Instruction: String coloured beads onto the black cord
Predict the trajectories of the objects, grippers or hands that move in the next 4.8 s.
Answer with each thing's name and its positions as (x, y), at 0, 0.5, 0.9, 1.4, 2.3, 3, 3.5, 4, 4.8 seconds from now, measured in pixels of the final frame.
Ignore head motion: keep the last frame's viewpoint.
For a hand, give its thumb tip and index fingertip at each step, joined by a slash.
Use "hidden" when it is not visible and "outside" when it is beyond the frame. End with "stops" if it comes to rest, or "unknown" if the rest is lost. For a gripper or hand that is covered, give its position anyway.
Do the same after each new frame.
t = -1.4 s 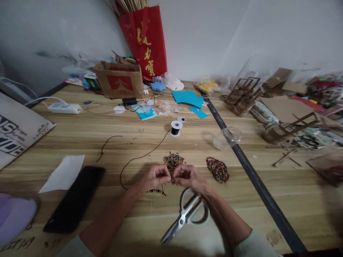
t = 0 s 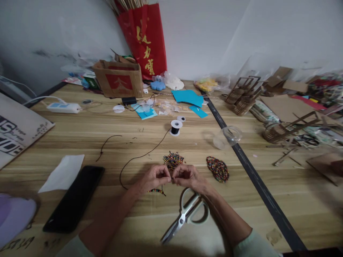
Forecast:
left hand: (173, 181)/(168, 180) (173, 182)/(168, 180) (173, 182)/(168, 180) (174, 182)/(168, 180) (173, 182)/(171, 179) (175, 183)/(169, 179) (172, 177)/(174, 177) (173, 177)/(172, 180) (175, 179)/(170, 177)
right hand: (173, 182)/(175, 179) (172, 182)/(175, 180) (173, 183)/(175, 178) (172, 182)/(176, 179) (174, 181)/(177, 178) (174, 179)/(176, 179) (178, 177)/(177, 177) (177, 174)/(177, 175) (173, 176)/(175, 178)

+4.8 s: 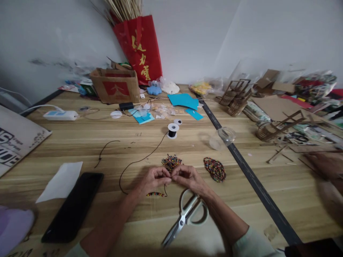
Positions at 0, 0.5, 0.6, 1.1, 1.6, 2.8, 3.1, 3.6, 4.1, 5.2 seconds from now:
scissors with pale handles: (185, 217) (185, 217) (185, 217) (185, 217) (185, 217) (185, 217) (185, 217) (184, 218) (181, 223) (182, 221)
left hand: (173, 181)/(169, 179) (173, 181)/(168, 181) (173, 181)/(169, 181) (173, 178)/(168, 179) (171, 176)/(167, 178) (169, 175)/(166, 177) (171, 175)/(167, 177) (171, 176)/(167, 177) (173, 176)/(169, 176) (174, 178)/(171, 181)
right hand: (172, 178)/(173, 180) (171, 179)/(173, 181) (171, 178)/(173, 180) (189, 156)/(190, 162) (185, 163)/(183, 165) (176, 155)/(175, 157) (178, 171)/(177, 173) (177, 202)/(177, 206) (172, 204)/(170, 207) (176, 179)/(175, 180)

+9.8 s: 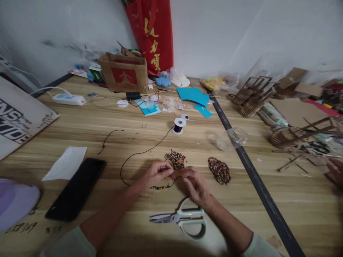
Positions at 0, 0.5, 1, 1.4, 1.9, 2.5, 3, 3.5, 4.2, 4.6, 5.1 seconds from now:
left hand: (176, 172)/(173, 175) (177, 181)/(176, 177) (177, 180)/(172, 179) (176, 176)/(171, 176) stops
right hand: (185, 179)/(180, 179) (181, 179)/(176, 179) (178, 180)/(175, 180) (191, 166)/(188, 169) (189, 166)/(187, 167) (187, 171)/(185, 171) (186, 171)/(185, 171) (186, 172)/(185, 171) (185, 172)/(182, 173) (186, 169)/(184, 170) (181, 174)/(178, 174)

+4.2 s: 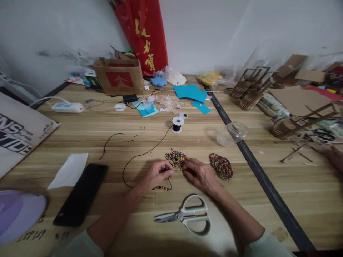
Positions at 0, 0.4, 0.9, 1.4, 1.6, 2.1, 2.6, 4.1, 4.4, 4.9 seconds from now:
right hand: (186, 170)/(183, 172) (187, 167)/(184, 169) (181, 173)/(179, 173) (179, 175)/(178, 176) (179, 175)/(177, 176) (179, 176)/(178, 177) (179, 176)/(178, 177) (178, 179)/(179, 179) (178, 178)/(178, 180) (180, 177)/(178, 179)

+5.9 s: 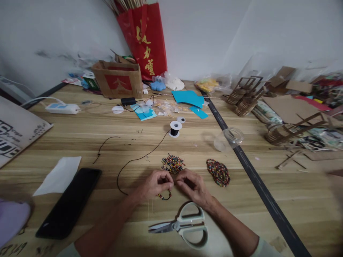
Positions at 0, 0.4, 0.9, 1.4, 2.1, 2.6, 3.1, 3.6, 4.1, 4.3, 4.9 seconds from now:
right hand: (178, 182)/(177, 185) (183, 173)/(181, 175) (182, 175)/(180, 177) (180, 176)/(177, 176) (180, 176)/(176, 178) (180, 176)/(177, 178) (177, 183)/(176, 183) (175, 183)/(176, 185) stops

